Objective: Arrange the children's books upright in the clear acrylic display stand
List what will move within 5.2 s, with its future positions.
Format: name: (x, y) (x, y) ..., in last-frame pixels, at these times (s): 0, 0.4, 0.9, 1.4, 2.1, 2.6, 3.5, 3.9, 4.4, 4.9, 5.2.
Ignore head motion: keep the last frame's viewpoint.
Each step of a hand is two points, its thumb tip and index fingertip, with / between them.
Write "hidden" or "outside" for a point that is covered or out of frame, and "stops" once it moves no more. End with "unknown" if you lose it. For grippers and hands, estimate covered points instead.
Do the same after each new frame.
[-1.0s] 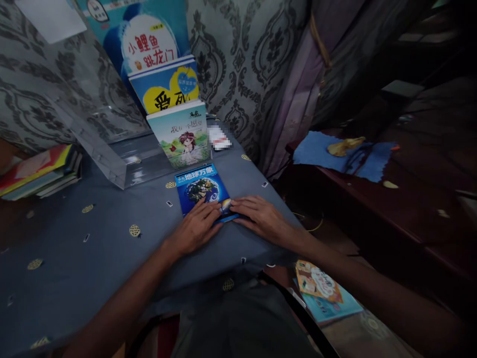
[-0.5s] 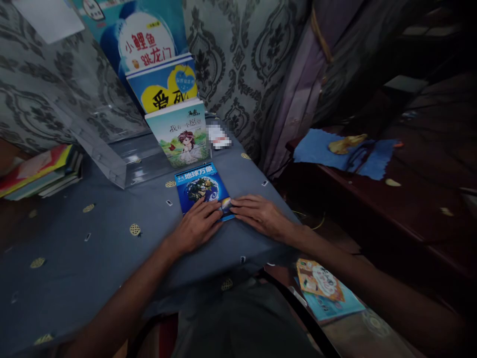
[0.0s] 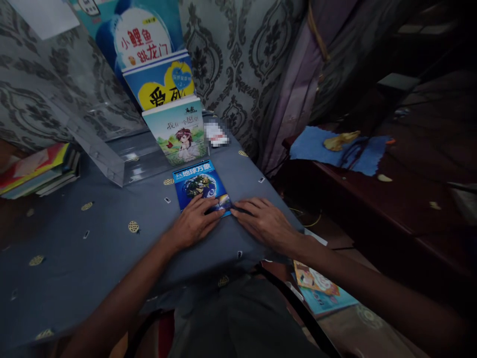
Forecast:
blue book with Earth cover: (202, 193) (202, 193) (197, 198) (196, 195) (196, 198) (197, 201) (189, 185) (177, 163) (172, 139) (178, 129) (181, 132)
left hand: (217, 219)/(225, 213) (219, 221)/(225, 212) (211, 207)/(205, 204) (218, 206)/(213, 196) (202, 241)/(206, 204) (187, 186)/(183, 175) (163, 162)/(169, 168) (148, 159)/(157, 155) (147, 145)/(150, 144) (150, 132)/(155, 130) (153, 137)/(156, 136)
right hand: (239, 219)/(229, 213) (238, 223)/(227, 216) (209, 253)/(198, 251) (231, 182)/(221, 178) (226, 188)/(219, 183) (204, 205)/(209, 181) (199, 179)/(198, 172) (194, 164)/(187, 147) (194, 137)/(187, 132) (197, 126)/(194, 124) (198, 129)/(196, 128)

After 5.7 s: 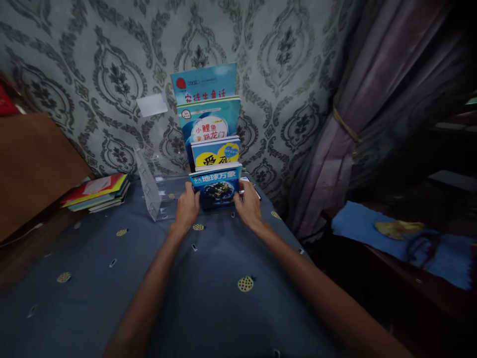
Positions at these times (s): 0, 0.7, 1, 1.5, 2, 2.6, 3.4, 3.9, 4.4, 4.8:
left hand: (198, 192)/(198, 191) (201, 194)/(201, 183) (199, 193)/(201, 183) (198, 192)/(202, 184) (198, 192)/(202, 186) (198, 192)/(201, 180) (198, 194)/(197, 175) (197, 194)/(198, 175) (198, 196)/(195, 175) (198, 196)/(194, 173)
right hand: (237, 193)/(234, 183) (236, 188)/(236, 175) (235, 189)/(232, 183) (237, 189)/(234, 185) (237, 189)/(234, 184) (236, 189)/(235, 184) (236, 183)/(233, 174) (236, 183)/(233, 177) unknown

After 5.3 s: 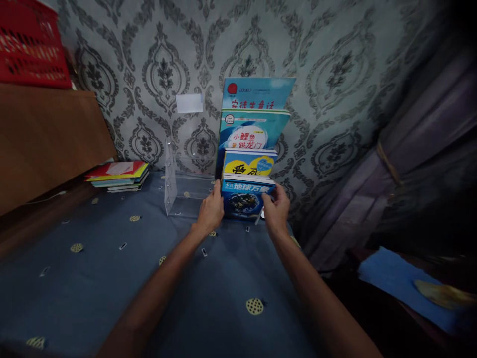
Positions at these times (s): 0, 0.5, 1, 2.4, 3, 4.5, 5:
left hand: (220, 198)/(219, 180) (222, 202)/(218, 183) (195, 230)/(204, 223) (182, 224)/(188, 224) (173, 218)/(178, 218) (135, 170)/(129, 168) (136, 175)/(127, 173)
right hand: (263, 194)/(264, 181) (264, 199)/(270, 186) (237, 244)/(234, 242) (206, 265)/(198, 263) (204, 269)/(196, 264) (181, 276)/(168, 264) (179, 275)/(166, 263)

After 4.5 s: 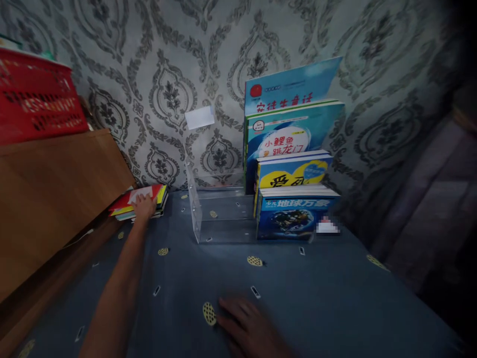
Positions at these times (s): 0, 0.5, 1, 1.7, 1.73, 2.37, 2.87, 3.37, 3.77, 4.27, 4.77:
red picture puzzle book: (137, 196) (137, 199) (137, 201) (141, 232) (141, 233) (149, 257) (151, 260) (156, 270) (157, 278) (175, 296) (228, 320)
left hand: (155, 197)/(149, 196) (157, 203)/(148, 202) (145, 211)/(146, 203) (149, 246)/(154, 238) (151, 248)/(155, 240) (144, 242)/(136, 239) (148, 246)/(141, 240) (154, 253)/(146, 246) (154, 257)/(146, 250) (163, 273)/(159, 259) (193, 298)/(195, 271)
right hand: (233, 335)/(213, 318) (233, 339)/(212, 320) (231, 341)/(211, 324) (229, 345)/(211, 326) (229, 345)/(211, 326) (227, 351)/(213, 332) (228, 353)/(218, 337) (227, 353)/(219, 334) (226, 349)/(220, 333) (226, 345)/(218, 333) (228, 344)/(215, 330)

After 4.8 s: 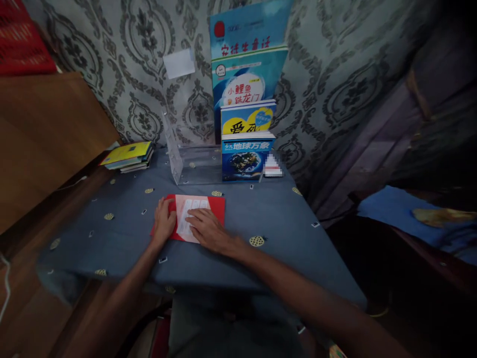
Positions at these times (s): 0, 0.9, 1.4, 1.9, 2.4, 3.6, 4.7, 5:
red picture puzzle book: (191, 217) (248, 220) stops
left hand: (172, 212)/(174, 199) (205, 215)/(202, 200) (203, 207)/(209, 191) (200, 208)/(209, 191) (201, 208)/(210, 193) (207, 204)/(212, 194) (217, 210)/(216, 199) (245, 237)/(247, 222)
right hand: (189, 227)/(183, 222) (214, 214)/(209, 205) (210, 210)/(208, 203) (209, 216)/(206, 211) (208, 243)/(202, 239) (265, 208)/(259, 198) (296, 264)/(279, 246) (295, 263)/(280, 246)

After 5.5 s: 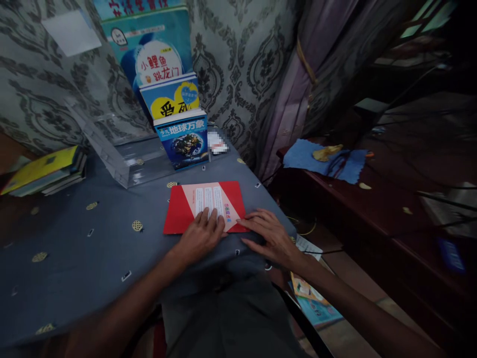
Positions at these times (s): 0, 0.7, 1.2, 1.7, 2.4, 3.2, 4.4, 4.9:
red picture puzzle book: (205, 207) (214, 206) (183, 191) (198, 202) stops
left hand: (222, 233)/(223, 220) (184, 209)/(181, 227) (141, 173)/(152, 178) (167, 189)/(167, 198) (174, 192)/(176, 186) (173, 191)/(175, 186) (191, 185)/(194, 178) (208, 192)/(217, 185)
right hand: (242, 237)/(233, 222) (233, 207)/(231, 185) (206, 186)/(207, 188) (206, 190)/(211, 191) (212, 186)/(208, 180) (179, 188)/(171, 178) (207, 164)/(200, 158) (205, 164)/(199, 159)

